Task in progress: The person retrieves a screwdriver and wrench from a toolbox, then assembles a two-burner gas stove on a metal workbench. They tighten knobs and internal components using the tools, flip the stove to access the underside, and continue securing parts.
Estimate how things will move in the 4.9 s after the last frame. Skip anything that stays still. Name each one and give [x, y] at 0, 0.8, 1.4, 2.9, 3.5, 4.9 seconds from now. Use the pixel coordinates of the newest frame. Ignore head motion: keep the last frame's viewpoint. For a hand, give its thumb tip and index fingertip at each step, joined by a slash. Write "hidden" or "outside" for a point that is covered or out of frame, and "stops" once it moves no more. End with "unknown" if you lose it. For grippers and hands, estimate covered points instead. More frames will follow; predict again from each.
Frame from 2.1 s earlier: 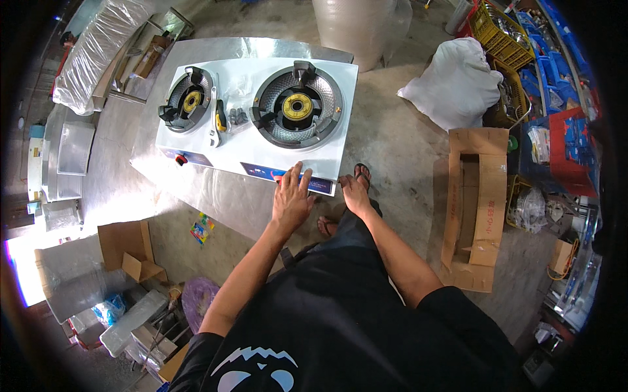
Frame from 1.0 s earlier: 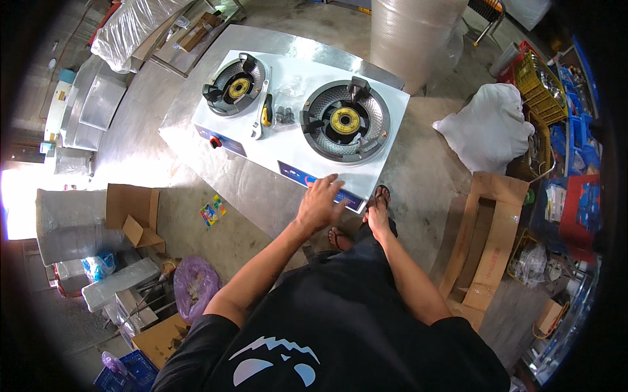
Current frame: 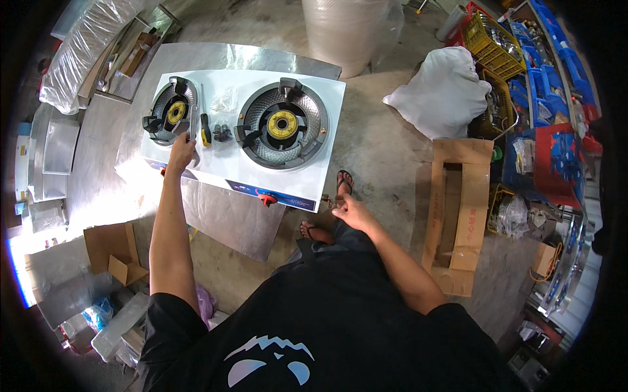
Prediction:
silver adjustable wrench: [192, 137] [356, 242] [345, 209] [349, 215] [329, 224] [334, 227]
left hand: [193, 140]/[191, 135] [318, 249]/[323, 236] [305, 227]/[305, 217] [307, 202]/[303, 184] [305, 206]/[304, 185] [302, 208]/[302, 186]
right hand: [335, 209]/[340, 202] [352, 221]/[346, 223] [345, 208]/[347, 194] [340, 203]/[340, 195] [326, 213]/[333, 209] [332, 212]/[337, 208]

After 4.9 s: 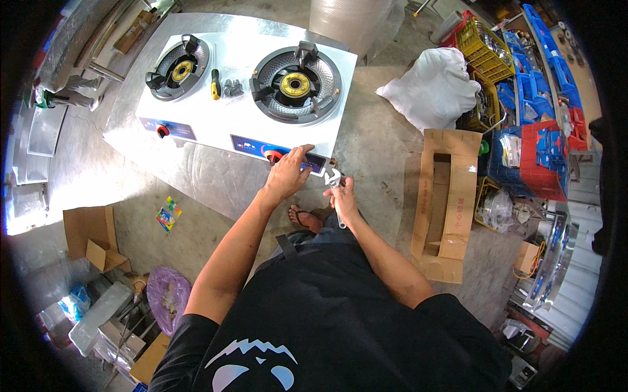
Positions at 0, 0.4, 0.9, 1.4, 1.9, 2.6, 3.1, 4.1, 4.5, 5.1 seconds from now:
silver adjustable wrench: [337, 196] [338, 195] [331, 195] [338, 190] [336, 190] [326, 192] [324, 187] [318, 184] [327, 170] [320, 191]
left hand: [309, 170]/[309, 148] [309, 170]/[310, 147] [306, 172]/[308, 147] [307, 172]/[308, 147] [307, 173]/[309, 147] [307, 174]/[308, 149] [325, 202]/[323, 200] [318, 198]/[314, 207] [330, 177]/[321, 188] [316, 207]/[315, 208]
right hand: [333, 183]/[337, 180] [336, 183]/[339, 181] [332, 184]/[335, 180] [329, 175]/[342, 176] [331, 178]/[343, 174] [328, 176]/[334, 173] [327, 178]/[332, 174] [329, 177]/[326, 172] [325, 178]/[325, 176] [328, 176]/[328, 171]

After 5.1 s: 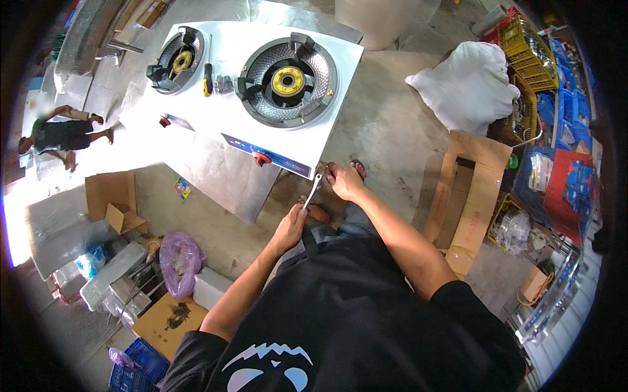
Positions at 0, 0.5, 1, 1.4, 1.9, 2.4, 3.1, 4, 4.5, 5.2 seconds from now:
silver adjustable wrench: [312, 192] [317, 187] [318, 185] [314, 180] [316, 173] [313, 192] [326, 185] [325, 182] [317, 185] [314, 182]
left hand: [304, 209]/[306, 209] [310, 203]/[312, 197] [312, 200]/[312, 194] [310, 194]/[305, 197] [308, 194]/[310, 185] [304, 208]/[303, 210] [320, 200]/[316, 199] [320, 191]/[319, 197] [317, 205]/[314, 202] [310, 201]/[309, 198]
right hand: [326, 176]/[328, 170] [331, 173]/[333, 166] [329, 175]/[332, 168] [323, 179]/[326, 174] [321, 181]/[320, 177] [329, 175]/[332, 176] [341, 175]/[340, 175] [336, 175]/[339, 168] [323, 184]/[325, 179] [321, 182]/[323, 181]

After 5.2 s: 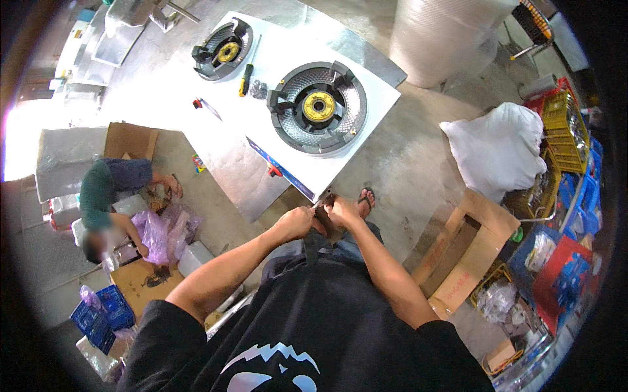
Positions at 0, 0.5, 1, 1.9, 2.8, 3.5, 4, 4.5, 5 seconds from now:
silver adjustable wrench: [318, 204] [319, 211] [328, 207] [322, 207] [315, 208] [311, 207] [319, 208] [269, 204] [245, 170]
small metal gas inlet fitting: [328, 199] [339, 197] [340, 199] [333, 198] [325, 204] [324, 201] [332, 201] [348, 200] [334, 198]
left hand: [308, 220]/[309, 217] [310, 225]/[308, 225] [320, 214]/[323, 214] [314, 212]/[315, 219] [311, 212]/[303, 233] [307, 215]/[299, 227] [311, 215]/[307, 230] [263, 215]/[266, 226] [256, 195]/[254, 185]
right hand: [326, 205]/[329, 203] [339, 200]/[338, 205] [340, 201]/[341, 202] [330, 205]/[335, 198] [322, 210]/[325, 204] [321, 208]/[320, 205] [329, 208]/[328, 206] [344, 206]/[348, 204] [317, 210]/[320, 211]

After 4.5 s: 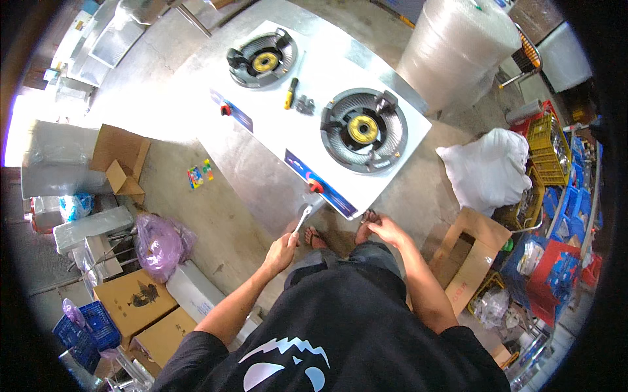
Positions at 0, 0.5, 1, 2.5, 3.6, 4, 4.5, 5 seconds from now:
silver adjustable wrench: [301, 221] [274, 186] [274, 198] [262, 187] [269, 190] [263, 176] [270, 189] [270, 189]
yellow and black screwdriver: [291, 90] [291, 90] [291, 90] [298, 84] [206, 139] [223, 143] [230, 155] [230, 155]
bunch of black rubber feet: [305, 105] [305, 105] [305, 105] [313, 110] [224, 154] [251, 154] stops
left hand: [296, 232]/[295, 244] [284, 213]/[280, 202] [277, 186]/[277, 183] [300, 114]/[317, 106] [223, 154]/[227, 147] [237, 163]/[250, 157] [215, 78]/[221, 85] [228, 73]/[232, 81]
right hand: [368, 223]/[370, 222] [349, 227]/[350, 229] [321, 209]/[318, 207] [283, 202]/[284, 200] [289, 200]/[289, 199] [275, 189]/[281, 186] [366, 249]/[369, 251] [394, 237]/[387, 231]

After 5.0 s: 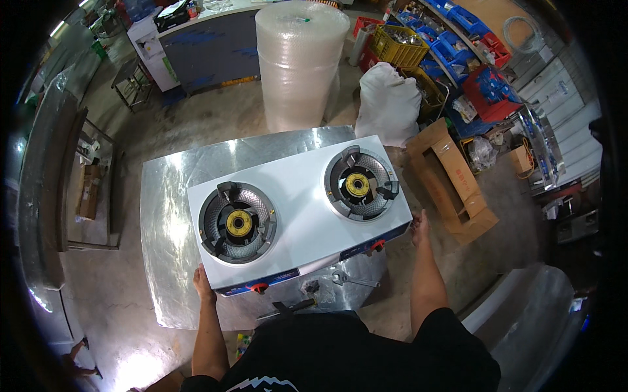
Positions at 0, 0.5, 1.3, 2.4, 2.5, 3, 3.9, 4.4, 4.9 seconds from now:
white two-burner gas stove: [302, 214] [301, 213] [284, 261] [246, 199] [246, 199] [243, 189] [245, 184] [250, 181] [252, 179]
left hand: [199, 264]/[208, 266] [200, 264]/[208, 259] [144, 305]/[173, 301] [115, 220]/[121, 236] [112, 216]/[119, 234] [113, 263]/[113, 257] [199, 278]/[196, 273] [125, 260]/[127, 254] [169, 247]/[166, 246]
right hand: [421, 209]/[411, 212] [412, 208]/[407, 211] [406, 196]/[420, 188] [353, 106]/[369, 101] [342, 110]/[352, 102] [340, 104]/[348, 99] [345, 99]/[353, 96] [350, 101]/[357, 98] [359, 100]/[363, 93]

